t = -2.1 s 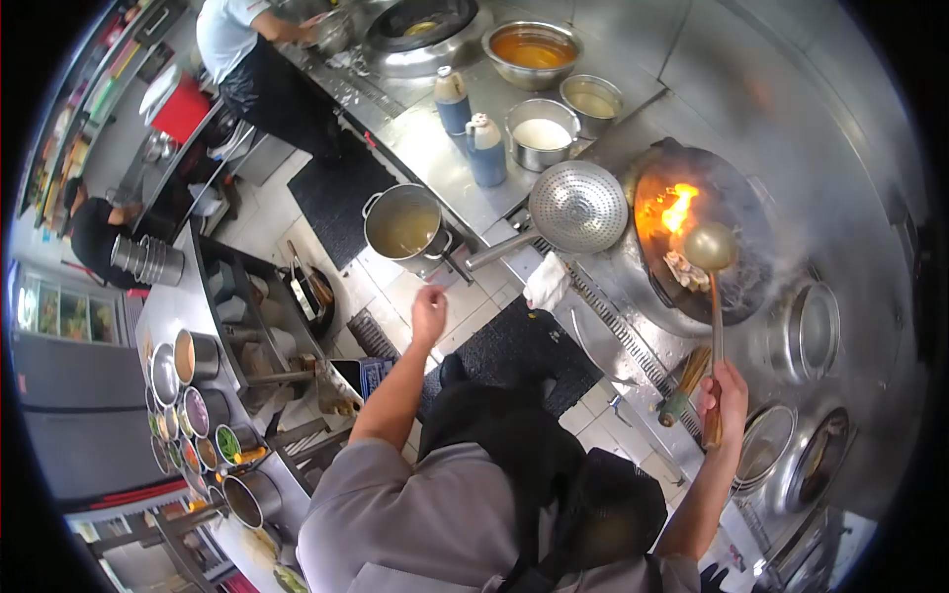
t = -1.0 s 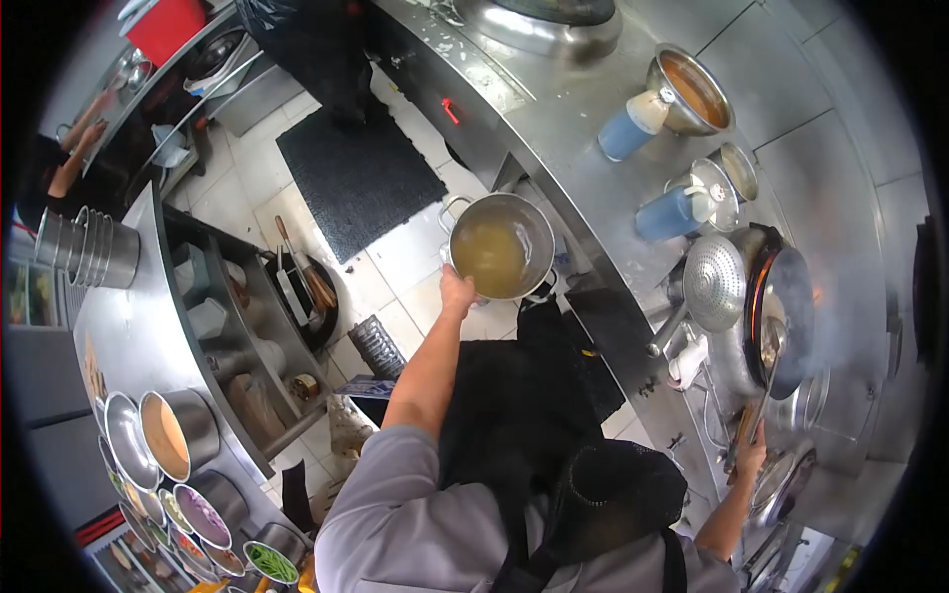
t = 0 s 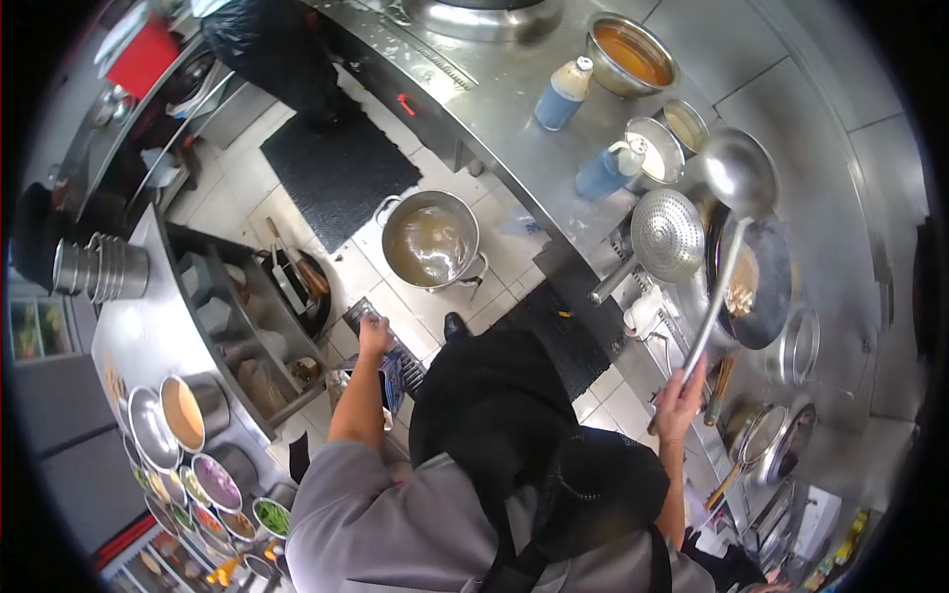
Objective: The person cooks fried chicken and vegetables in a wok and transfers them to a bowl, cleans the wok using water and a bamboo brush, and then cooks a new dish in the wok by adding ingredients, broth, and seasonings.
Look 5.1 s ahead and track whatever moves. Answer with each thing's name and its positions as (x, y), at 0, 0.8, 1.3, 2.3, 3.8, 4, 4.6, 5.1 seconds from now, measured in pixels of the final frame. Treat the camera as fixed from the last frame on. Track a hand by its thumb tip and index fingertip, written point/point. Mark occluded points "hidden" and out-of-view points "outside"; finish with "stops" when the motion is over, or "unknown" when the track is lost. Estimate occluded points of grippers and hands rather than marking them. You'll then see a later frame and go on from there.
steel ladle with wooden handle: (727, 274) (463, 290) (468, 310) (782, 370) outside outside outside outside
left hand: (388, 317)/(378, 317) (401, 495)/(393, 493) (386, 484)/(380, 481) (712, 373)/(722, 356) (643, 532)/(642, 533) (612, 556)/(611, 554) (605, 583)/(605, 581) (606, 587)/(605, 584)
right hand: (674, 372)/(699, 351) (471, 319)/(470, 316) (483, 345)/(484, 324) (767, 417)/(767, 394) outside outside outside outside

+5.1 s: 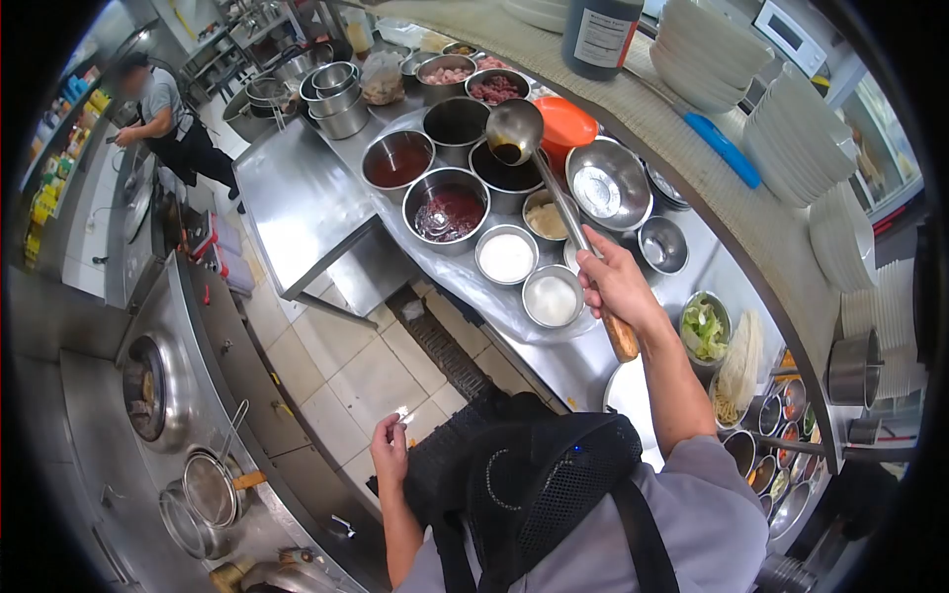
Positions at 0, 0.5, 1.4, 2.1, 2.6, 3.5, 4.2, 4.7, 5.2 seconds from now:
steel ladle with wooden handle: (559, 200) (562, 217) outside outside outside (500, 165) (490, 140) (485, 147) (479, 150)
left hand: (399, 425)/(396, 417) (403, 436)/(401, 428) outside outside outside (377, 421)/(373, 408) (369, 391)/(364, 379) stops
right hand: (580, 256)/(582, 229) (580, 271)/(584, 242) outside outside outside (509, 227)/(520, 201) (501, 161)/(505, 154) (499, 178)/(511, 162) (504, 175)/(507, 167)

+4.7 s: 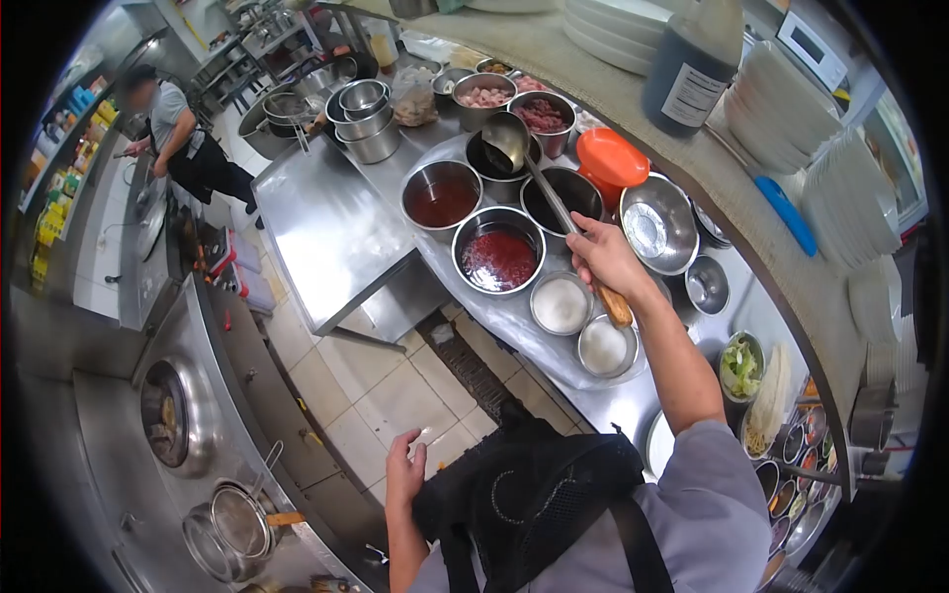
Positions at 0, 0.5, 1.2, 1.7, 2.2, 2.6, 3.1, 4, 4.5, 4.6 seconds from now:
steel ladle with wooden handle: (552, 202) (546, 205) (296, 518) outside outside outside outside outside stops
left hand: (422, 444)/(417, 431) (424, 444)/(419, 432) (412, 538)/(403, 527) outside outside outside outside outside outside outside
right hand: (569, 241)/(576, 217) (576, 239)/(572, 223) (365, 532)/(345, 504) outside outside outside outside outside stops

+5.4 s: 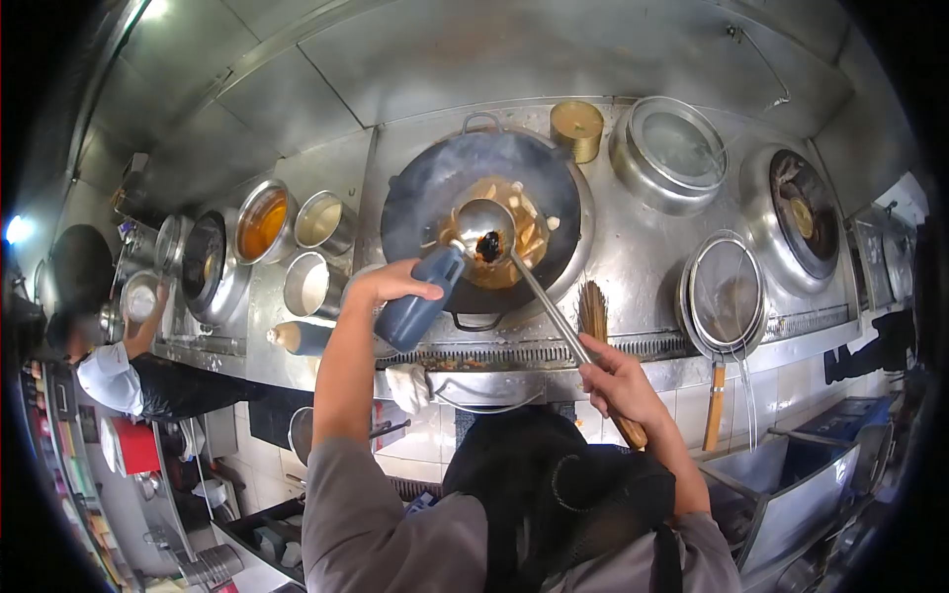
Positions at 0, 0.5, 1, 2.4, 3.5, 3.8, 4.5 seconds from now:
steel ladle with wooden handle: (546, 302) (525, 283) (488, 296) outside outside outside outside
plastic jug of dark sauce: (420, 298) (286, 387) (270, 352) hidden hidden hidden hidden
left hand: (439, 298)/(434, 275) (290, 384)/(263, 363) (279, 345)/(255, 355) (716, 576)/(686, 583) outside outside outside
right hand: (584, 370)/(578, 340) (550, 336)/(554, 304) (507, 354)/(510, 323) outside outside outside outside

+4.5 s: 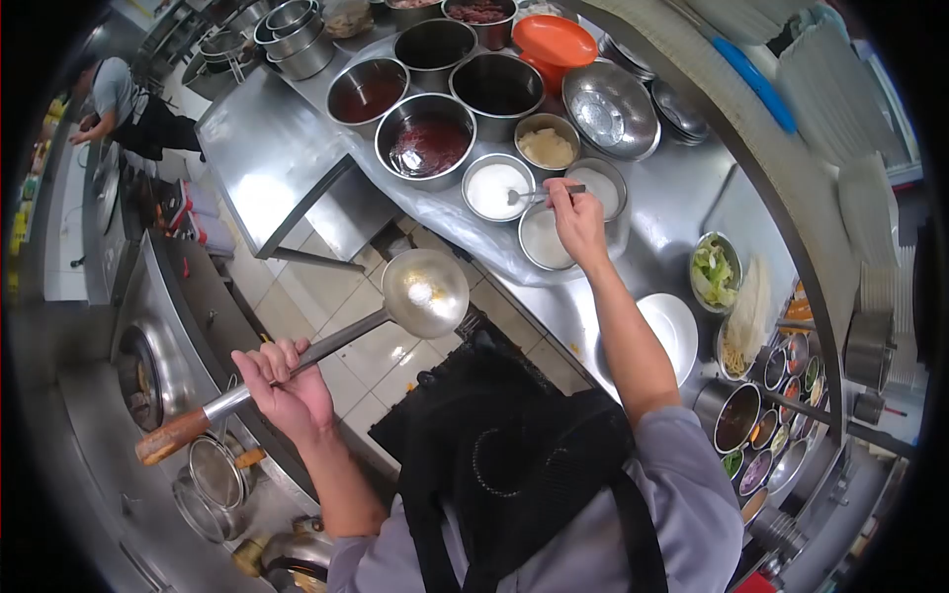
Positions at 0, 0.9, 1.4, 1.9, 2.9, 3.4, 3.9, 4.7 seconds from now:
steel ladle with wooden handle: (326, 347) (330, 303) (352, 261) (338, 277) (228, 500) outside outside outside
small metal spoon: (540, 194) (564, 199) (585, 182) (573, 157) hidden hidden hidden hidden
left hand: (233, 356)/(267, 381) (240, 307)/(276, 336) (268, 253)/(302, 281) (239, 286)/(273, 314) (203, 503)/(223, 509) outside outside outside
right hand: (556, 185)/(548, 192) (594, 195)/(581, 194) (616, 184)/(602, 181) (593, 153)/(586, 156) (506, 190)/(501, 191) outside (316, 591)/outside (305, 587)/(297, 588)

